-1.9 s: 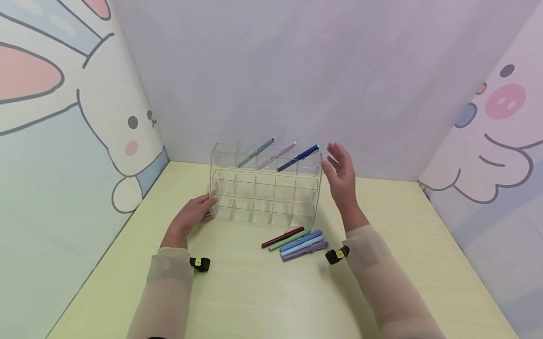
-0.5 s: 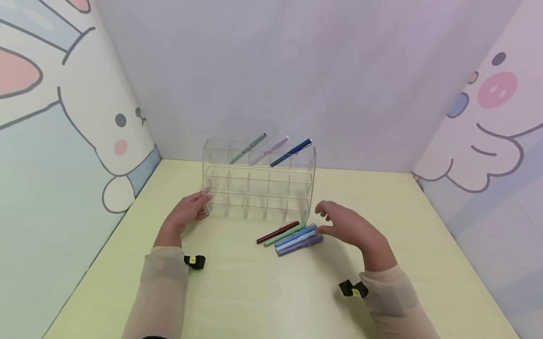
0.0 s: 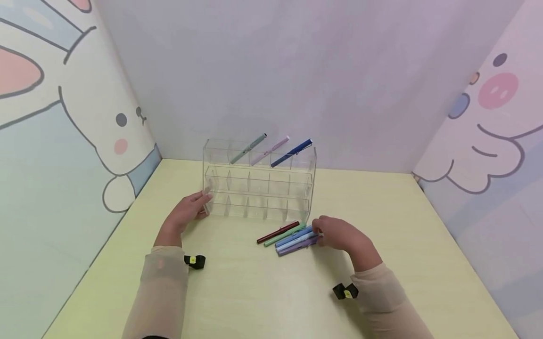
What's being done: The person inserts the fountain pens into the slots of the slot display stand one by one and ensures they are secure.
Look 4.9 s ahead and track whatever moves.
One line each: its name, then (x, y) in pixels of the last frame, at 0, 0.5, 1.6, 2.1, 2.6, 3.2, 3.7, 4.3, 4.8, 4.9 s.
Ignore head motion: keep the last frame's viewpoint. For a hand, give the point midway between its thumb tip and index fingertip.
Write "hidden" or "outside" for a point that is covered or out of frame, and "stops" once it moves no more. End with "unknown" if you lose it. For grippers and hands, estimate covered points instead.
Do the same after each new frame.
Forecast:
purple fountain pen: (301, 246) (301, 250) (305, 245) (309, 240) (312, 233) (303, 225) (292, 200) (278, 176) (271, 168) (270, 167)
right hand: (320, 243) (321, 245) (324, 242) (316, 235) (312, 226) (307, 208) (303, 183) (295, 163) (290, 156) (288, 155)

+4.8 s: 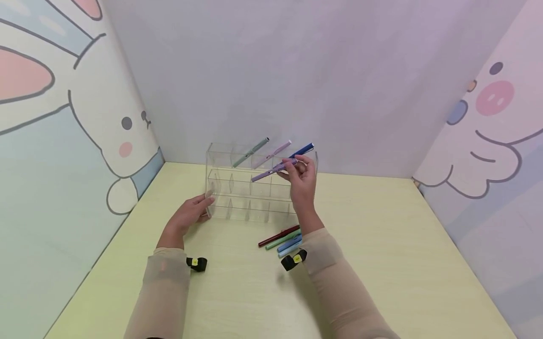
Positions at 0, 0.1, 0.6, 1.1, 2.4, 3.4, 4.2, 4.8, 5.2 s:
purple fountain pen: (273, 170) (272, 169) (265, 171) (258, 175) (249, 181) stops
right hand: (292, 159) (290, 158) (279, 161) (270, 166) (259, 173) (294, 167) (316, 206) (315, 238) (317, 244)

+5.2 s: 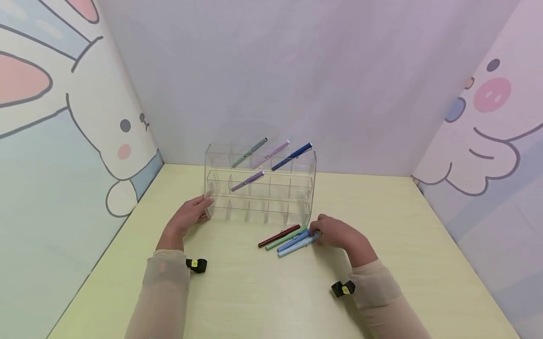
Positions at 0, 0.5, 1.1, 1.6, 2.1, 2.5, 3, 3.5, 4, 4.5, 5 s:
pale blue fountain pen: (300, 245) (302, 245) (305, 242) (311, 236) (311, 229) (311, 225) (306, 195) (294, 167) (285, 171) (276, 178) (271, 182)
right hand: (316, 244) (319, 242) (320, 235) (316, 230) (313, 224) (311, 215) (312, 180) (308, 154) (299, 159) (289, 166) (282, 171)

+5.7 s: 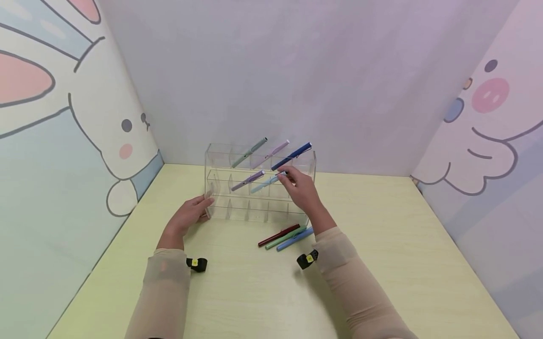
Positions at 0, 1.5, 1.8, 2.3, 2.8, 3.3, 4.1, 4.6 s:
medium blue fountain pen: (297, 238) (297, 238) (297, 238) (297, 239) (297, 238) (298, 239) (312, 229) (310, 231)
right hand: (278, 173) (323, 190) (320, 211) (314, 235) (313, 238) (319, 237) (316, 223) (311, 221)

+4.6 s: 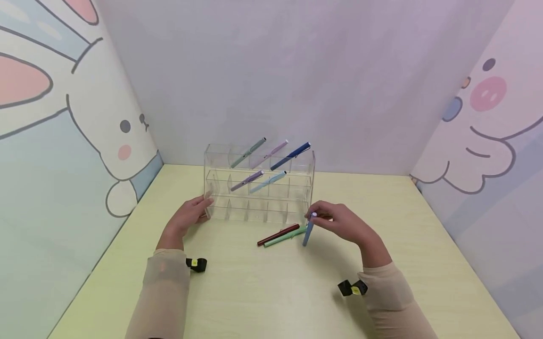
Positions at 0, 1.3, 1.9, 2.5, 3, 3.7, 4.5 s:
medium blue fountain pen: (309, 230) (310, 229) (310, 222) (311, 181) (305, 173) (291, 183) (287, 183)
right hand: (310, 221) (307, 218) (311, 210) (323, 167) (318, 161) (302, 175) (297, 180)

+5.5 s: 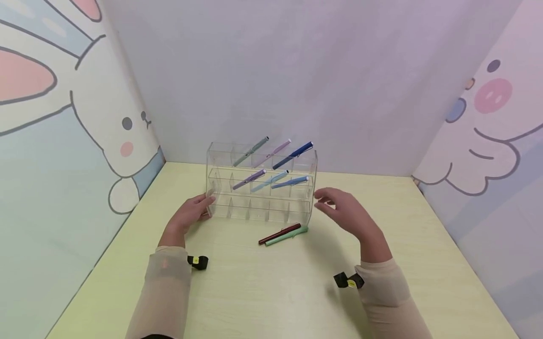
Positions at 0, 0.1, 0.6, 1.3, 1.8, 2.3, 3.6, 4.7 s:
mint green fountain pen: (287, 235) (287, 235) (287, 236) (289, 239) (293, 238) (302, 228) (293, 212) (258, 201)
right hand: (315, 203) (311, 213) (302, 231) (310, 243) (314, 237) (306, 225) (295, 207) (262, 198)

